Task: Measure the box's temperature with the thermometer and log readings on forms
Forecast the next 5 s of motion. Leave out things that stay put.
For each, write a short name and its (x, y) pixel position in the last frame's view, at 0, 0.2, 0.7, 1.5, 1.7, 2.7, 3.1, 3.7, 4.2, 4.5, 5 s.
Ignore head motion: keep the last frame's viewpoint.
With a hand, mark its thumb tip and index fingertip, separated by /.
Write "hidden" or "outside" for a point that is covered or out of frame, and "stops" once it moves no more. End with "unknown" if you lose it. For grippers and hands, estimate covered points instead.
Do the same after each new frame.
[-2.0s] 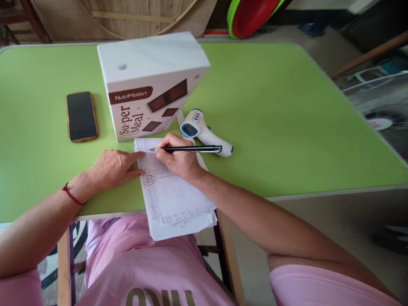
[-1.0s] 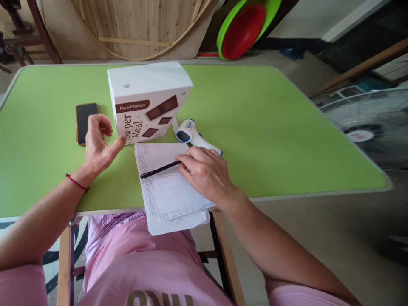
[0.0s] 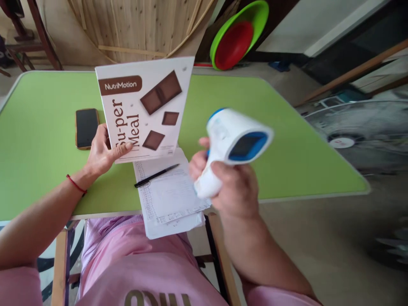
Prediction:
white Super Meal box: (144, 109) (147, 121) (148, 126) (150, 126) (150, 126) (141, 105) (138, 105) (140, 106) stops
white and blue infrared thermometer: (226, 149) (179, 181) (165, 171) (166, 172) (165, 173) (205, 152) (186, 143) (191, 147) stops
black pen: (156, 175) (156, 175) (156, 175) (156, 175) (156, 175) (156, 175) (156, 175) (159, 176) (177, 134) (183, 149) (178, 159)
left hand: (133, 146)/(118, 127) (134, 151)/(124, 136) (140, 153)/(131, 139) (142, 154)/(135, 142) (141, 154)/(133, 141) (133, 145)/(115, 117) (131, 137)/(115, 115) unknown
right hand: (201, 160)/(196, 149) (167, 189)/(158, 178) (152, 177)/(151, 181) (153, 177)/(152, 185) (154, 176)/(153, 187) (184, 162)/(190, 158) (181, 153)/(185, 144) (177, 160)/(174, 160) (175, 151)/(176, 152) (154, 155)/(157, 154) (150, 158)/(155, 162)

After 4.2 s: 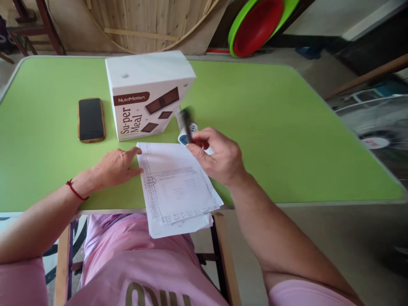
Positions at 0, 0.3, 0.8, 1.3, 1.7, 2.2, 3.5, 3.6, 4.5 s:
black pen: (187, 128) (192, 143) (185, 153) (182, 154) (184, 154) (187, 153) stops
left hand: (136, 169)/(138, 155) (143, 182)/(146, 159) stops
right hand: (183, 146)/(184, 148) (160, 151)/(164, 149) (155, 154)/(160, 158) (154, 154)/(160, 159) (156, 156)/(160, 160) (157, 154)/(162, 159) (162, 152)/(165, 157) stops

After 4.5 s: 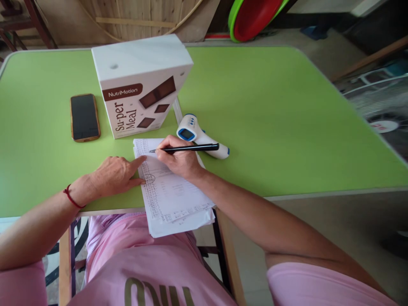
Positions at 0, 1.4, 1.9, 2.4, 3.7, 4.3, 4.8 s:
white Super Meal box: (141, 87) (141, 87) hidden hidden (152, 110) (152, 109) (155, 107)
white and blue infrared thermometer: (200, 136) (200, 136) (192, 136) (201, 179) (167, 166) (167, 165) (184, 168)
black pen: (184, 149) (145, 176) (134, 175) stops
left hand: (139, 179)/(141, 157) (119, 140)/(109, 135) unknown
right hand: (156, 150)/(161, 154) (168, 151)/(162, 154) (192, 147)/(194, 134) (190, 186)/(178, 166) (155, 168)/(155, 166) (151, 167)/(153, 163) (166, 176)/(167, 178)

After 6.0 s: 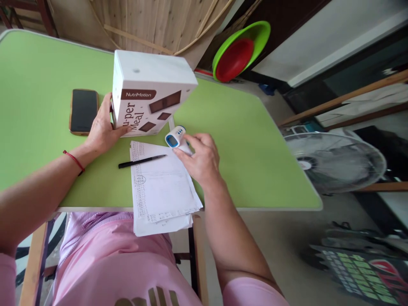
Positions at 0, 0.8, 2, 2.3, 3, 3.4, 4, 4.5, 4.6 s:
black pen: (142, 161) (182, 145) (174, 157) (175, 156) (175, 156) (176, 157) (178, 156) stops
left hand: (130, 128)/(119, 95) (138, 128)/(132, 109) (137, 177)/(134, 167) stops
right hand: (173, 149)/(177, 138) (156, 148)/(159, 147) (149, 155)/(153, 159) (150, 154)/(153, 159) (151, 154)/(154, 159) (151, 154)/(156, 159) stops

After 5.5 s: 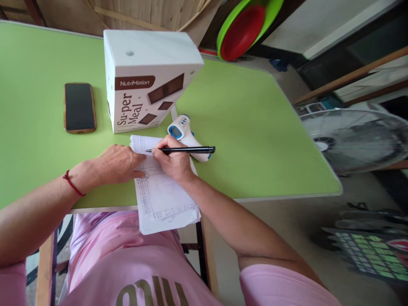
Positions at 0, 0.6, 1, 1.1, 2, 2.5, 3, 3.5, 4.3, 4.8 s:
white Super Meal box: (150, 82) (150, 82) (150, 82) (150, 82) (147, 85) (145, 79) (153, 90) (149, 86) stops
white and blue infrared thermometer: (187, 136) (187, 136) (187, 136) (187, 136) (192, 131) (194, 132) (200, 121) (187, 133) stops
black pen: (180, 150) (187, 149) (177, 165) (171, 165) (143, 158) stops
left hand: (138, 173)/(137, 163) (137, 173)/(136, 161) (131, 114)/(120, 110) (128, 109)/(106, 90) (127, 126)/(114, 102) (136, 117)/(120, 107) (138, 122)/(124, 116) stops
right hand: (154, 148)/(158, 153) (157, 145)/(161, 150) (164, 143)/(161, 141) (164, 144)/(158, 143) (176, 145)/(186, 123) (189, 142)/(194, 132) (175, 139)/(173, 130) (155, 142)/(154, 143) (155, 138)/(154, 148) (154, 139)/(152, 148)

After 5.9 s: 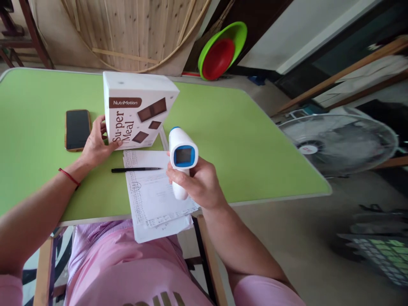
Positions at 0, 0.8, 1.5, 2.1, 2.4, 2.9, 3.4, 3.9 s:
white and blue infrared thermometer: (182, 160) (178, 144) (173, 146) (172, 151) stops
black pen: (136, 169) (136, 169) (136, 169) (131, 173) (199, 152) (153, 167) (156, 166) (157, 166)
left hand: (124, 143)/(111, 119) (120, 146)/(107, 111) (125, 143)/(103, 108) (119, 134)/(97, 106) (111, 131)/(108, 133) (123, 166)/(114, 169) (127, 167)/(117, 169) (133, 186)/(129, 184)
right hand: (164, 170)/(170, 167) (175, 156)/(178, 147) (172, 154)/(173, 146) (147, 170)/(147, 170) (166, 154)/(170, 154) (142, 163)/(149, 167) stops

